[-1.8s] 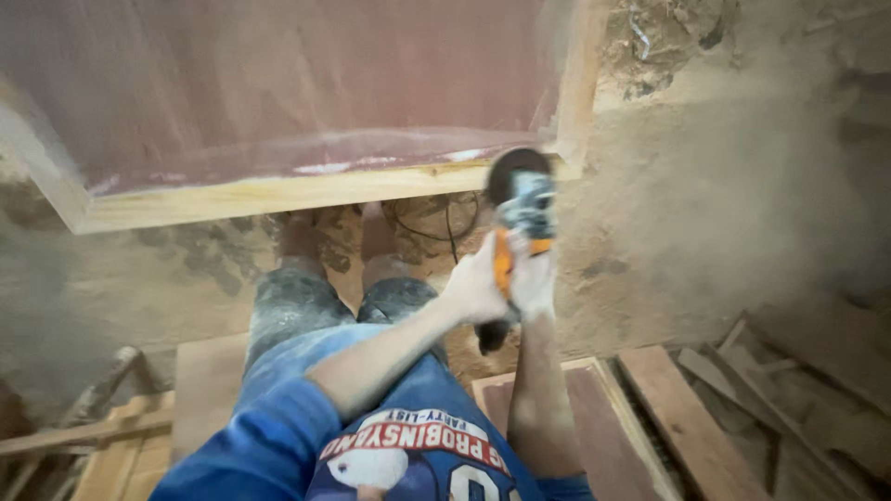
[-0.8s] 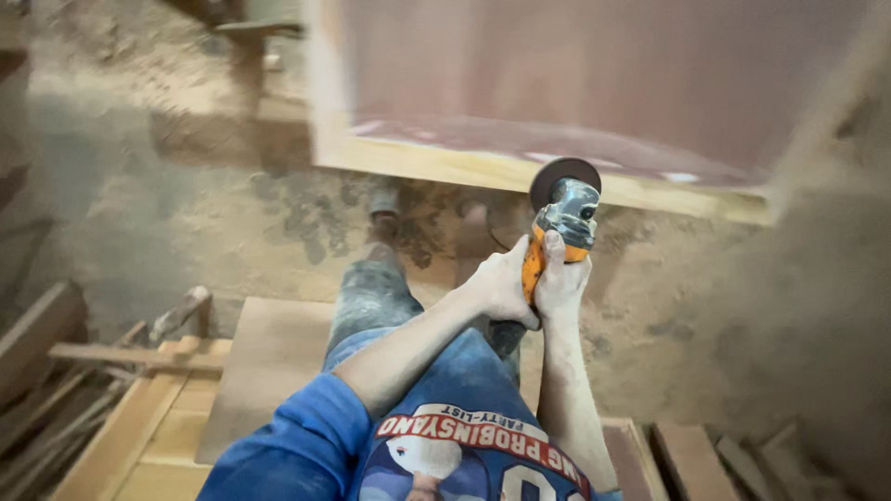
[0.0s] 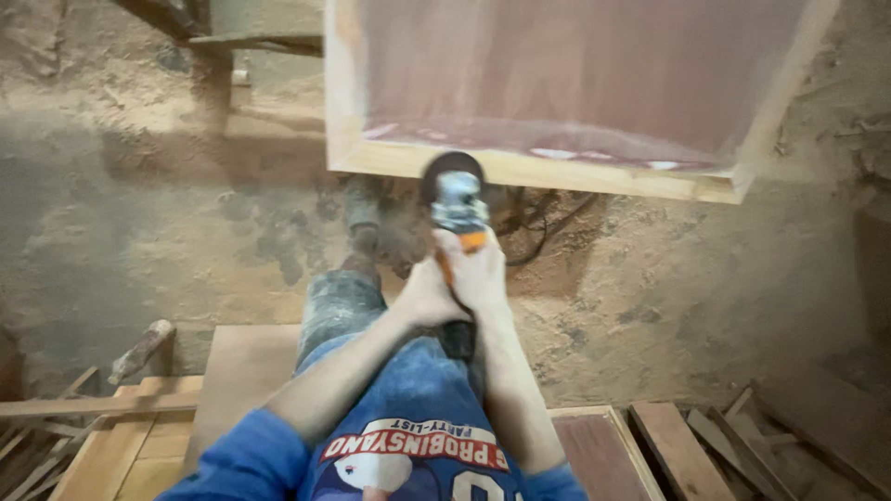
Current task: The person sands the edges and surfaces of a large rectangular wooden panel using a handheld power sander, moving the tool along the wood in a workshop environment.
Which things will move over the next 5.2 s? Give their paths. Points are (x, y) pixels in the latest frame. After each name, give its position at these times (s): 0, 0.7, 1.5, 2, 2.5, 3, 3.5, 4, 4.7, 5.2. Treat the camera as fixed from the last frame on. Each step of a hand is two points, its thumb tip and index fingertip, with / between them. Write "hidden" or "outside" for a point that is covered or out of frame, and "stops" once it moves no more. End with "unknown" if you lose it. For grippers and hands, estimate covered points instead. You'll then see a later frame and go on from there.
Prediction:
orange corded disc sander: (461, 242) (723, 260) (571, 328) (456, 336) (328, 252) (408, 250) (603, 255) (773, 282) outside outside
left hand: (479, 310)/(470, 249) (707, 310)/(701, 250) (504, 218)/(530, 186) (238, 119)/(231, 81) (169, 202)/(140, 169) (196, 185)/(166, 154) (341, 240)/(313, 214) (579, 244)/(572, 227) (711, 200)/(727, 158) (614, 221)/(583, 213)
right hand: (440, 232)/(457, 226) (746, 247)/(729, 240) (566, 317)/(574, 309) (435, 328)/(460, 316) (306, 245)/(341, 238) (386, 241)/(404, 243) (587, 244)/(603, 240) (773, 276)/(778, 268) outside outside

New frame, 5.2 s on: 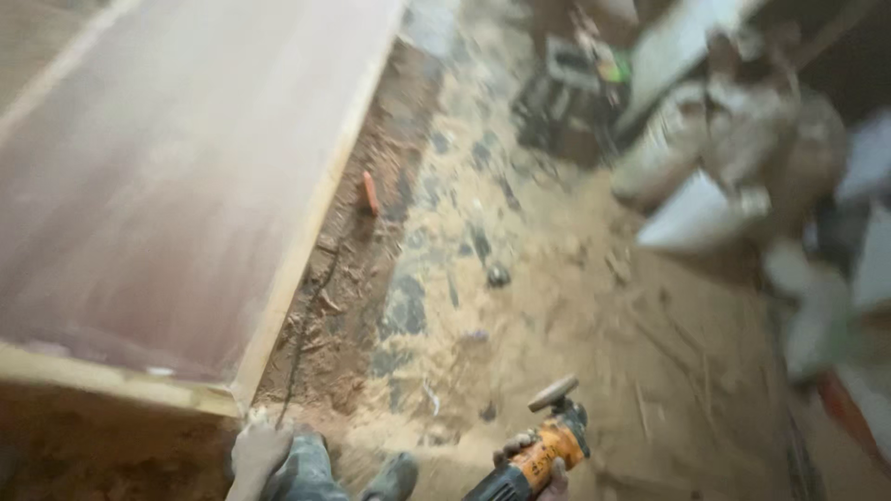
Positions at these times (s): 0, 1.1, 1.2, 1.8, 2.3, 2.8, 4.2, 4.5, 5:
orange corded disc sander: (543, 456) (542, 113) (523, 106) (454, 83) (394, 241) (397, 304) (406, 134) (395, 175) (378, 248)
left hand: (292, 418)/(267, 410) (564, 199)/(534, 178) (546, 192)/(513, 172) (523, 115)/(462, 125) (460, 243)/(404, 280) (451, 283)/(407, 318) (460, 150)/(408, 159) (453, 188)/(403, 200) (442, 250)/(389, 271)
right hand: (571, 373)/(557, 347) (548, 120)/(519, 120) (558, 88)/(505, 97) (454, 25)/(419, 79) (382, 227)/(383, 243) (389, 314)/(400, 316) (393, 123)/(397, 139) (382, 165)/(388, 179) (368, 247)/(376, 255)

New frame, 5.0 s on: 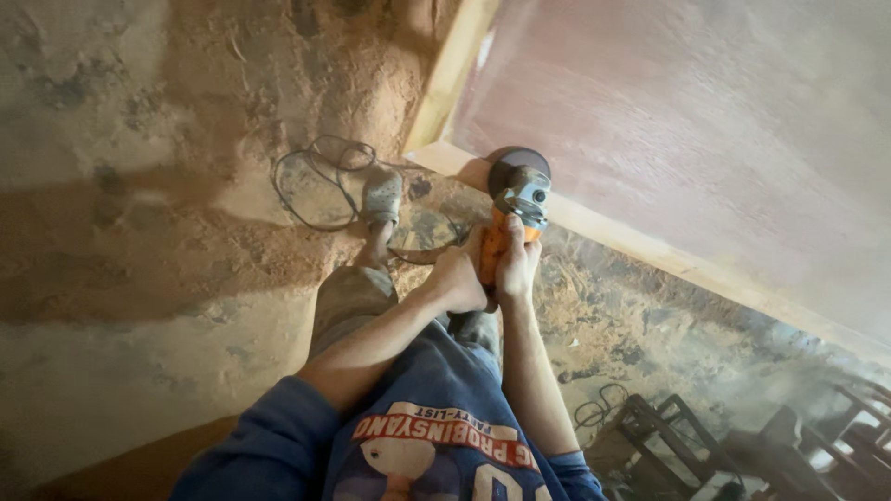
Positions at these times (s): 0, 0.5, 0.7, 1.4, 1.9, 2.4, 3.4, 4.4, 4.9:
orange corded disc sander: (511, 231) (444, 219) (456, 226) (576, 281) (456, 240) (459, 251) (543, 274) (500, 262) (545, 276)
left hand: (494, 300)/(484, 236) (438, 293)/(425, 226) (454, 300)/(444, 233) (532, 330)/(547, 274) (444, 310)/(436, 244) (457, 322)/(447, 259) (519, 333)/(517, 276) (488, 324)/(496, 264) (543, 334)/(531, 272)
right hand: (515, 221)/(501, 223) (437, 207)/(431, 211) (447, 218)/(440, 219) (601, 275)/(584, 263) (451, 227)/(445, 226) (451, 237)/(444, 241) (550, 263)/(541, 257) (495, 252)/(492, 251) (548, 270)/(552, 261)

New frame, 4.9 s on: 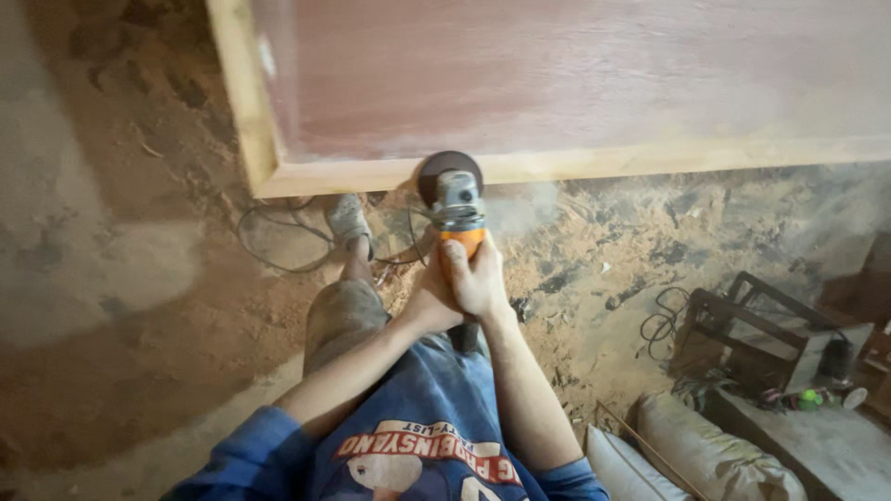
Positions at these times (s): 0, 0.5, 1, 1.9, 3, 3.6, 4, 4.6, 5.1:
orange corded disc sander: (461, 242) (601, 233) (639, 220) (338, 230) (541, 220) (382, 211) (439, 226) (614, 217) (723, 204)
left hand: (485, 300)/(453, 242) (606, 296)/(583, 235) (621, 286)/(609, 228) (382, 286)/(358, 231) (519, 284)/(512, 230) (407, 278)/(389, 223) (461, 284)/(446, 235) (614, 277)/(612, 221) (710, 274)/(701, 244)
right hand: (450, 239)/(459, 226) (602, 229)/(598, 222) (645, 215)/(626, 218) (317, 239)/(342, 214) (544, 216)/(534, 209) (364, 214)/(384, 200) (422, 230)/(439, 214) (622, 215)/(624, 202) (739, 195)/(722, 193)

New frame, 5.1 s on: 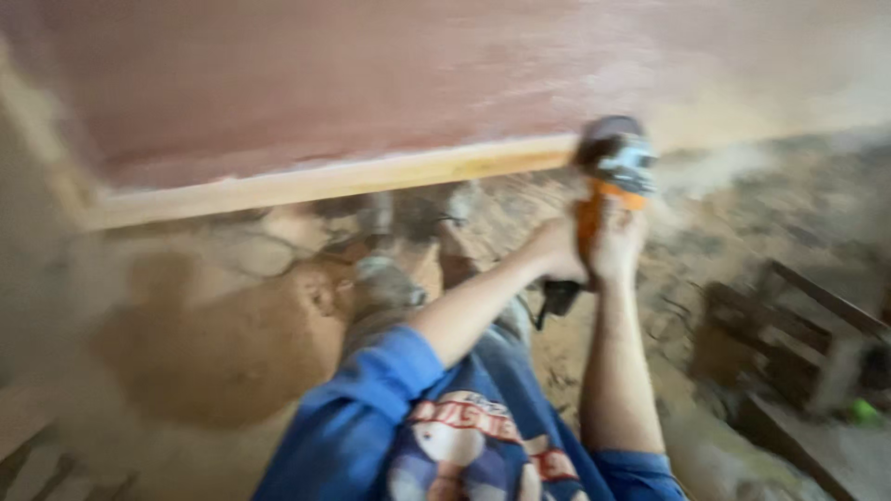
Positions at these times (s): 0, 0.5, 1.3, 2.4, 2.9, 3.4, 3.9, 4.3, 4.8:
orange corded disc sander: (604, 203) (475, 217) (446, 242) (592, 212) (430, 231) (425, 242) (523, 238) (630, 222) (601, 209)
left hand: (592, 284)/(593, 249) (473, 293)/(471, 255) (463, 303)/(452, 244) (576, 281)/(575, 228) (441, 296)/(420, 236) (449, 299)/(435, 243) (532, 303)/(519, 237) (617, 295)/(613, 225) (585, 281)/(585, 208)
right hand: (609, 193)/(602, 190) (463, 215)/(467, 212) (430, 243)/(447, 229) (595, 210)/(596, 198) (411, 233)/(428, 217) (406, 249)/(432, 228) (515, 237)/(530, 229) (632, 219)/(640, 207) (605, 201)/(605, 190)

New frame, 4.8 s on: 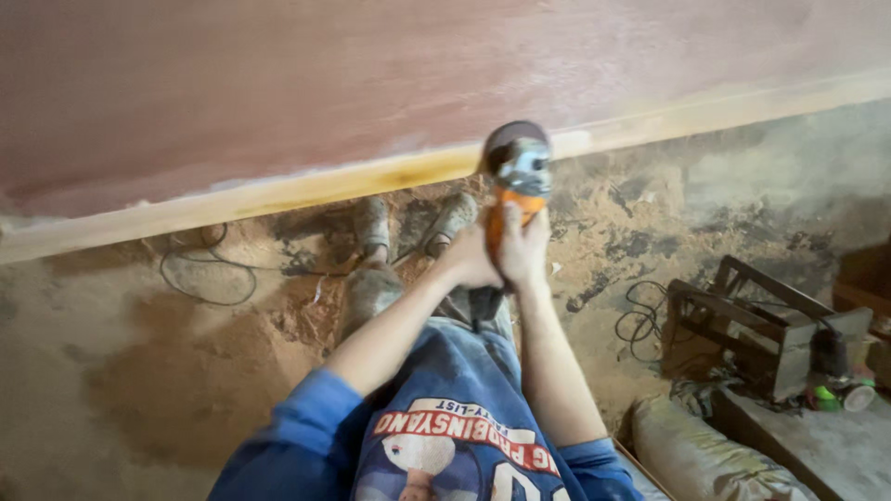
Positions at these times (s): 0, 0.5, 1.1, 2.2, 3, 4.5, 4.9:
orange corded disc sander: (514, 210) (327, 239) (435, 225) (658, 188) (460, 206) (355, 239) (421, 230)
left hand: (508, 282)/(503, 211) (370, 301)/(347, 246) (447, 290)/(422, 225) (637, 260)/(618, 214) (474, 279)/(447, 221) (398, 293)/(356, 239) (445, 292)/(412, 231)
right hand: (513, 202)/(515, 191) (300, 247)/(330, 224) (416, 226)/(431, 212) (672, 178)/(656, 176) (452, 201)/(455, 190) (328, 244)/(346, 223) (403, 230)/(412, 212)

